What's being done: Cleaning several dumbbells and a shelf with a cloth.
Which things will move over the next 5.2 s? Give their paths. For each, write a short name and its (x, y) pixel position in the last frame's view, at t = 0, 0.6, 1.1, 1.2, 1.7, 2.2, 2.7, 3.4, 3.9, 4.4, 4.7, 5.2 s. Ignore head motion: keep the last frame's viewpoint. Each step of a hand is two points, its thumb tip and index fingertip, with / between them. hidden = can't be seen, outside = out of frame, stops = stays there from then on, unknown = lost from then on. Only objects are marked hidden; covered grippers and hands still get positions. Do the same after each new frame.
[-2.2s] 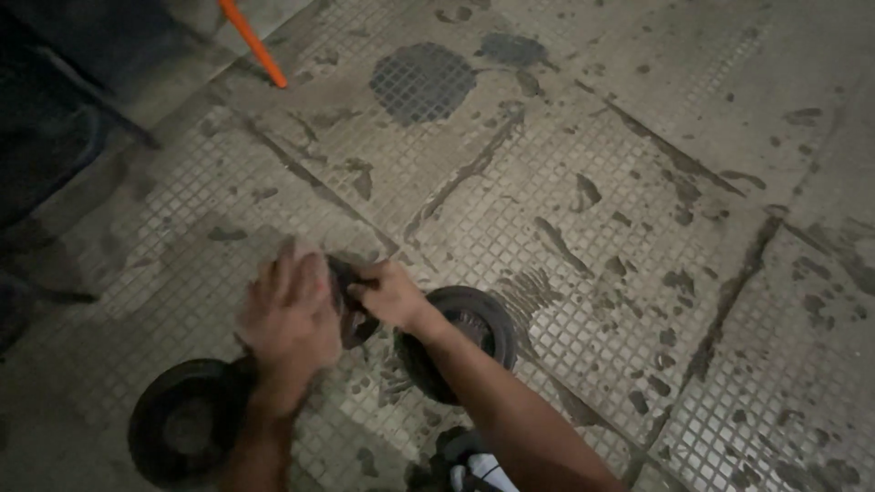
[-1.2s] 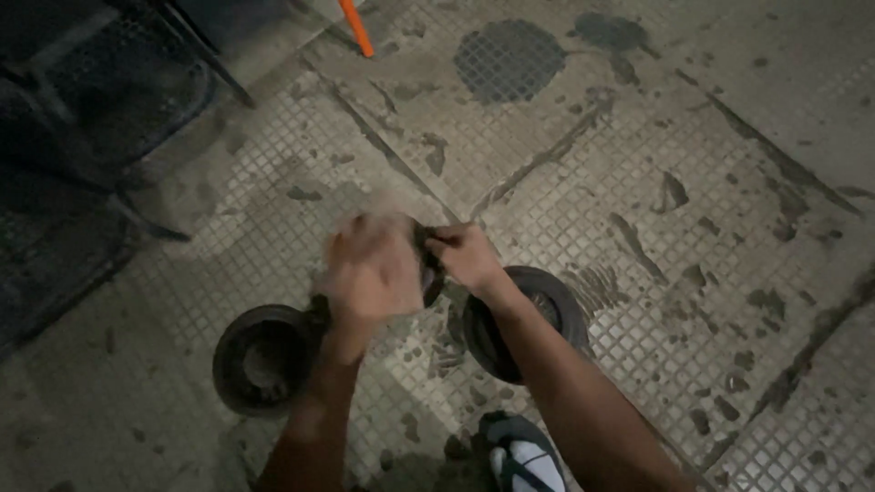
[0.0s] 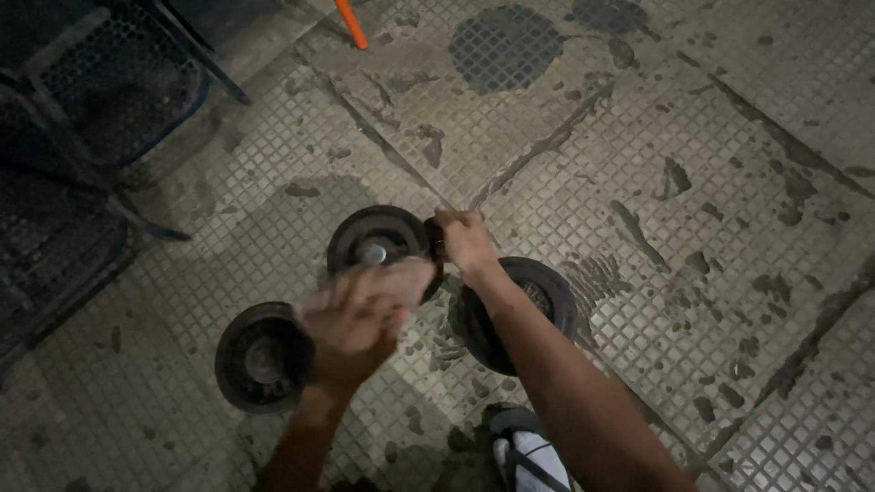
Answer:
pinkish-beige cloth: (379, 290) (387, 248) (356, 225) (355, 226) (352, 231) (354, 226) (353, 226) (378, 229) (379, 229) (388, 226) (397, 232) (400, 233)
left hand: (395, 307)/(391, 298) (424, 253)/(421, 234) (398, 231)/(371, 196) (397, 230)/(367, 198) (396, 231)/(354, 208) (395, 234)/(350, 209) (395, 233)/(353, 208) (404, 250)/(394, 214) (430, 277)/(395, 213) (438, 275)/(401, 209) (440, 281)/(415, 228) (424, 300)/(423, 236)
right hand: (438, 206)/(431, 230) (443, 204)/(436, 234) (438, 198)/(430, 228) (434, 200)/(431, 232) (436, 202)/(432, 231) (435, 203)/(430, 227) (432, 202)/(431, 230) (436, 199)/(435, 230) (440, 200)/(433, 229) (447, 195)/(428, 216) (456, 191)/(434, 211) (467, 181)/(436, 207)

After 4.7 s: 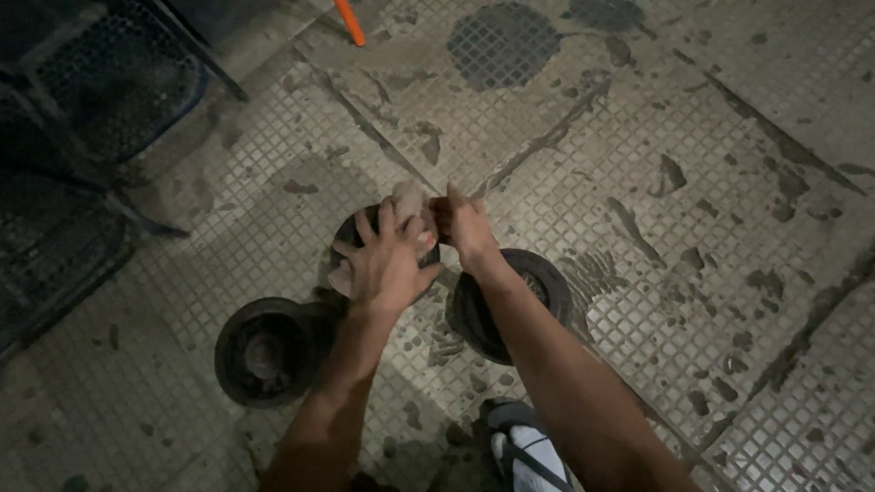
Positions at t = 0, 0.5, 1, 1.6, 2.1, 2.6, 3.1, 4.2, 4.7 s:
pinkish-beige cloth: (394, 225) (397, 226) (397, 227) (377, 228) (398, 227) (394, 230) (361, 234) (372, 239) (372, 236)
left hand: (438, 274)/(412, 221) (423, 293)/(420, 229) (421, 298)/(423, 232) (433, 286)/(392, 213) (430, 291)/(419, 232) (421, 290)/(408, 218) (417, 262)/(371, 199) (425, 267)/(388, 206) (426, 251)/(382, 214)
right hand: (452, 184)/(430, 204) (463, 173)/(432, 200) (471, 171)/(431, 203) (490, 166)/(429, 205) (487, 166)/(433, 194) (496, 165)/(435, 192) (497, 163)/(439, 191) (484, 163)/(430, 201) (479, 161)/(429, 198)

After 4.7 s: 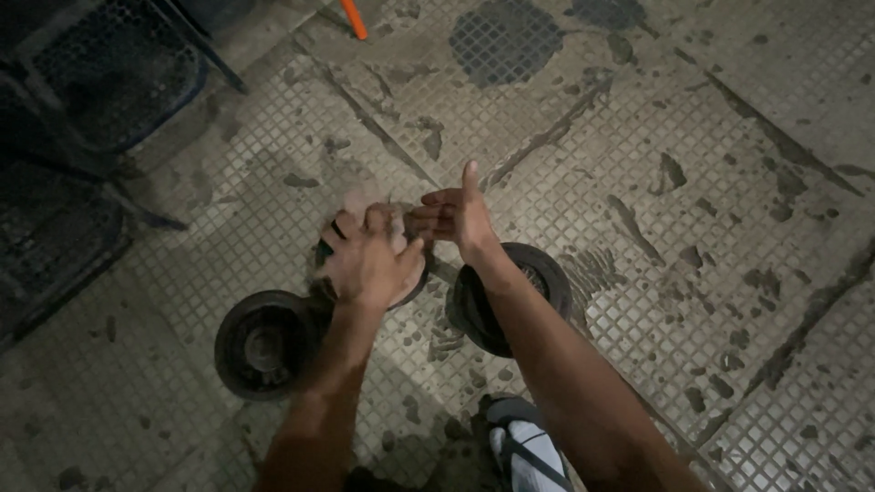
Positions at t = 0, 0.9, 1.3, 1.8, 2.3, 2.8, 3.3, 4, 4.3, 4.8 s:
pinkish-beige cloth: (366, 235) (361, 231) (359, 235) (350, 252) (348, 250) (337, 224) (351, 257) (364, 260) (366, 253) (334, 207)
black dumbbell with shiny end cap: (375, 256) (375, 256) (375, 256) (375, 260) (375, 261) (382, 255) (385, 257) (382, 249) (383, 244) (349, 213)
left hand: (420, 251)/(377, 214) (399, 227)/(360, 210) (382, 216)/(350, 213) (364, 220)/(332, 200) (350, 217)/(328, 206) (373, 228)/(343, 203) (365, 238)/(325, 210) (373, 244)/(346, 221) (376, 241)/(347, 218) (355, 208)/(332, 176)
right hand: (474, 161)/(423, 198) (425, 198)/(419, 225) (414, 203)/(414, 233) (405, 217)/(412, 231) (401, 216)/(414, 242) (410, 212)/(418, 228) (420, 245)/(430, 239) (434, 247)/(441, 242) (436, 241)/(440, 240) (405, 218)/(408, 211)

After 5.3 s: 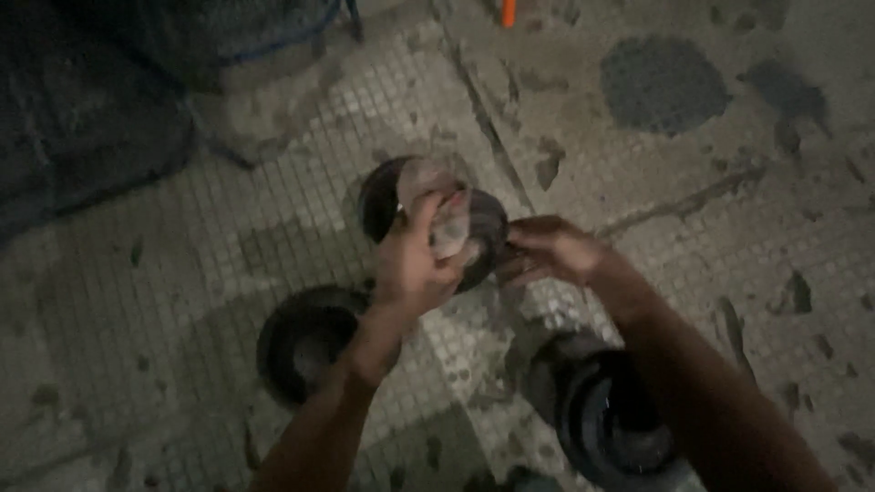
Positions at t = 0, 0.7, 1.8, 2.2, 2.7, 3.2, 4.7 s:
pinkish-beige cloth: (437, 212) (444, 212) (467, 189) (471, 217) (507, 292) (455, 235) (434, 227)
black dumbbell with shiny end cap: (435, 225) (468, 247) (472, 236) (455, 229) (485, 250) (463, 254) (444, 257)
left hand: (469, 247)/(443, 187) (463, 244)/(435, 187) (458, 223)/(462, 173) (467, 249)/(482, 220) (485, 332)/(512, 292) (501, 268)/(475, 211) (478, 249)/(469, 216)
right hand: (507, 229)/(493, 232) (515, 237)/(510, 257) (432, 215)/(422, 197) (474, 252)/(465, 233) (529, 260)/(520, 249) (515, 219)/(495, 224) (511, 232)/(489, 231)

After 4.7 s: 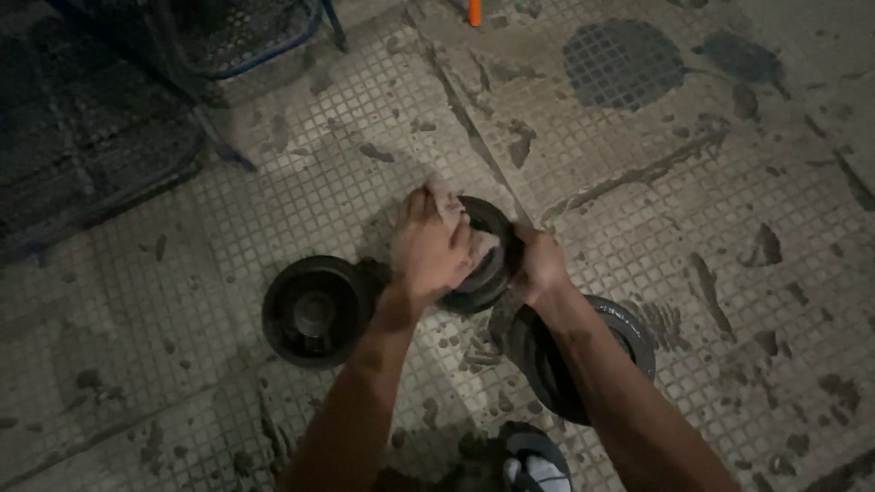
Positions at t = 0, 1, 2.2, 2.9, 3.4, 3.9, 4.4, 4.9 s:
pinkish-beige cloth: (451, 225) (462, 240) (460, 231) (491, 237) (459, 235) (481, 245) (461, 219) (415, 252)
left hand: (491, 241)/(480, 214) (510, 258)/(484, 207) (512, 257)/(497, 221) (505, 255)/(498, 230) (500, 235)/(480, 222) (494, 272)/(492, 239) (490, 249)/(462, 202) (434, 268)/(389, 238)
right hand: (519, 228)/(499, 229) (519, 219)/(495, 222) (540, 212)/(500, 225) (556, 201)/(500, 218) (560, 200)/(488, 219) (570, 201)/(494, 215) (560, 203)/(487, 216) (566, 209)/(482, 227)

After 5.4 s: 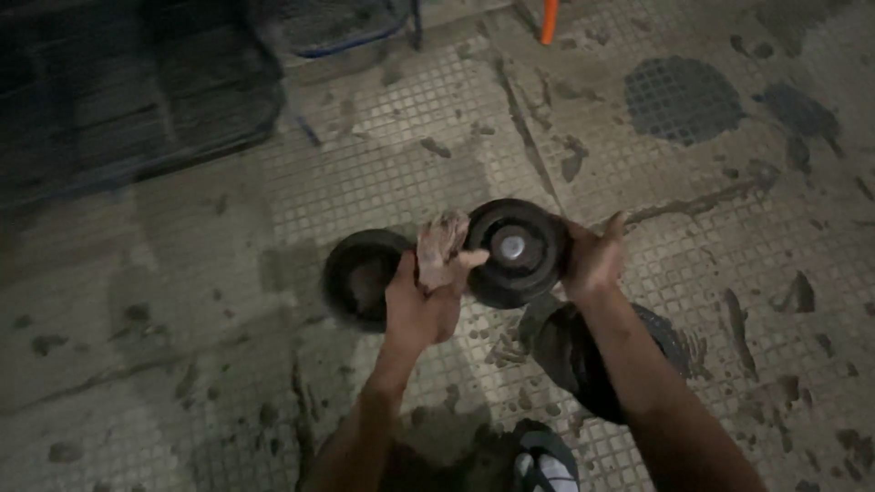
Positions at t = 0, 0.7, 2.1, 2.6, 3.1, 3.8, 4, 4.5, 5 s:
pinkish-beige cloth: (442, 249) (476, 259) (476, 262) (453, 231) (435, 234) (464, 276) (442, 274) (404, 258) (418, 310)
black dumbbell with shiny end cap: (514, 253) (582, 235) stops
small black dumbbell with dull end cap: (372, 280) (372, 280) (486, 236) (414, 201) (365, 219) (376, 319) (347, 326) (250, 304) (265, 304)
left hand: (445, 274)/(432, 238) (482, 252)/(456, 225) (497, 281)/(466, 231) (457, 256)/(465, 211) (440, 257)/(453, 207) (439, 283)/(444, 268) (413, 281)/(408, 266) (343, 262)/(331, 238) (372, 318)/(363, 310)
right hand: (625, 211)/(547, 215) (593, 243)/(596, 249) (467, 292)/(474, 248) (442, 241)/(466, 216) (432, 245)/(451, 220) (479, 289)/(494, 275) (455, 283)/(472, 268) (410, 259)/(409, 254) (411, 302)/(407, 302)

